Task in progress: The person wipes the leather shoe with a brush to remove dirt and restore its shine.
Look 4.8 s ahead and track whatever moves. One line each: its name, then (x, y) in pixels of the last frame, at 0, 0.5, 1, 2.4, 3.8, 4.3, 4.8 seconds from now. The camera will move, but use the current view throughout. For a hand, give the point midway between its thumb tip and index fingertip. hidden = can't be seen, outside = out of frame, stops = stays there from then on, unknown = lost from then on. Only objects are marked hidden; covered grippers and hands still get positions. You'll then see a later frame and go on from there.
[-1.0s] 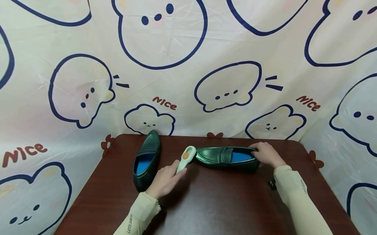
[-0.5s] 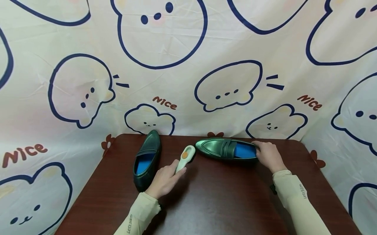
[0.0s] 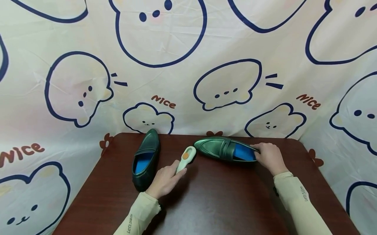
pale green shoe brush: (186, 159) (187, 158) (188, 158) (185, 156) (190, 156) (207, 156) (220, 159)
green leather loafer: (227, 150) (227, 151) (228, 151) (224, 163) (224, 157) (220, 157) (216, 156)
left hand: (180, 170) (181, 170) (182, 169) (180, 167) (184, 168) (199, 168) (212, 171)
right hand: (249, 148) (249, 150) (247, 149) (233, 164) (241, 150) (235, 145) (233, 144)

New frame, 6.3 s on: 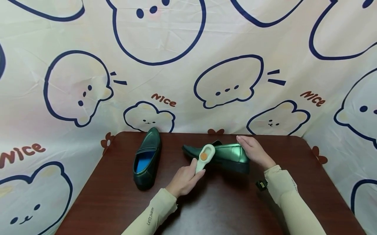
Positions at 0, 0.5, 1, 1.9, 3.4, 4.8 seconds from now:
pale green shoe brush: (204, 158) (232, 161) (214, 159) (229, 156) (227, 163) (230, 160)
left hand: (198, 170) (222, 172) (206, 170) (221, 169) (219, 175) (220, 172)
right hand: (236, 143) (233, 143) (236, 144) (228, 143) (240, 142) (240, 143)

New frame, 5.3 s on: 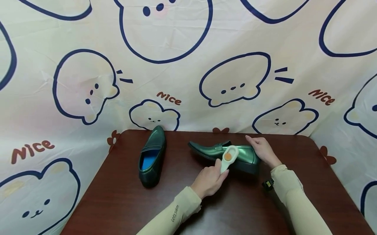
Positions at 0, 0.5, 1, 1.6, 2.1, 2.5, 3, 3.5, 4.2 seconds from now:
pale green shoe brush: (228, 159) (214, 160) (236, 155) (220, 153) (208, 152) (216, 156) (216, 156) (201, 149) (217, 155)
left hand: (220, 170) (207, 172) (226, 166) (212, 165) (202, 163) (207, 167) (207, 167) (193, 160) (208, 167)

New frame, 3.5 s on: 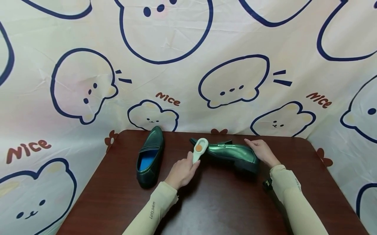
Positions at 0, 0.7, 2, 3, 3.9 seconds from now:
pale green shoe brush: (199, 150) (216, 157) (215, 158) (189, 147) (189, 149)
left hand: (191, 161) (206, 168) (207, 170) (185, 160) (182, 160)

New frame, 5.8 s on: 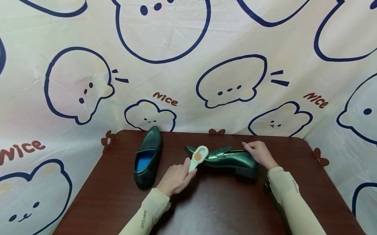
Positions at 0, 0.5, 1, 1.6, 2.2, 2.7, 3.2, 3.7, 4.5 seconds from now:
pale green shoe brush: (198, 158) (185, 149) (176, 146) (183, 149) (201, 157) (210, 158) (199, 157) (182, 152) (202, 158)
green leather loafer: (224, 161) (224, 161) (221, 164) (222, 154) stops
left hand: (188, 169) (177, 161) (170, 158) (177, 160) (193, 167) (205, 169) (192, 167) (178, 163) (195, 169)

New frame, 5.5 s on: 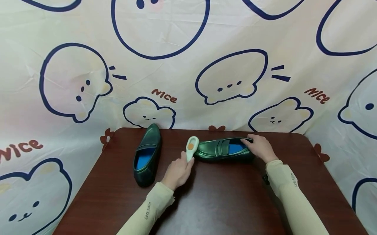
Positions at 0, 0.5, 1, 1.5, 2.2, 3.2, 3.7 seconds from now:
pale green shoe brush: (191, 148) (204, 155) (185, 151) (203, 149) (207, 151) (180, 149) (206, 151)
left hand: (186, 160) (199, 165) (181, 161) (198, 159) (202, 159) (178, 160) (202, 162)

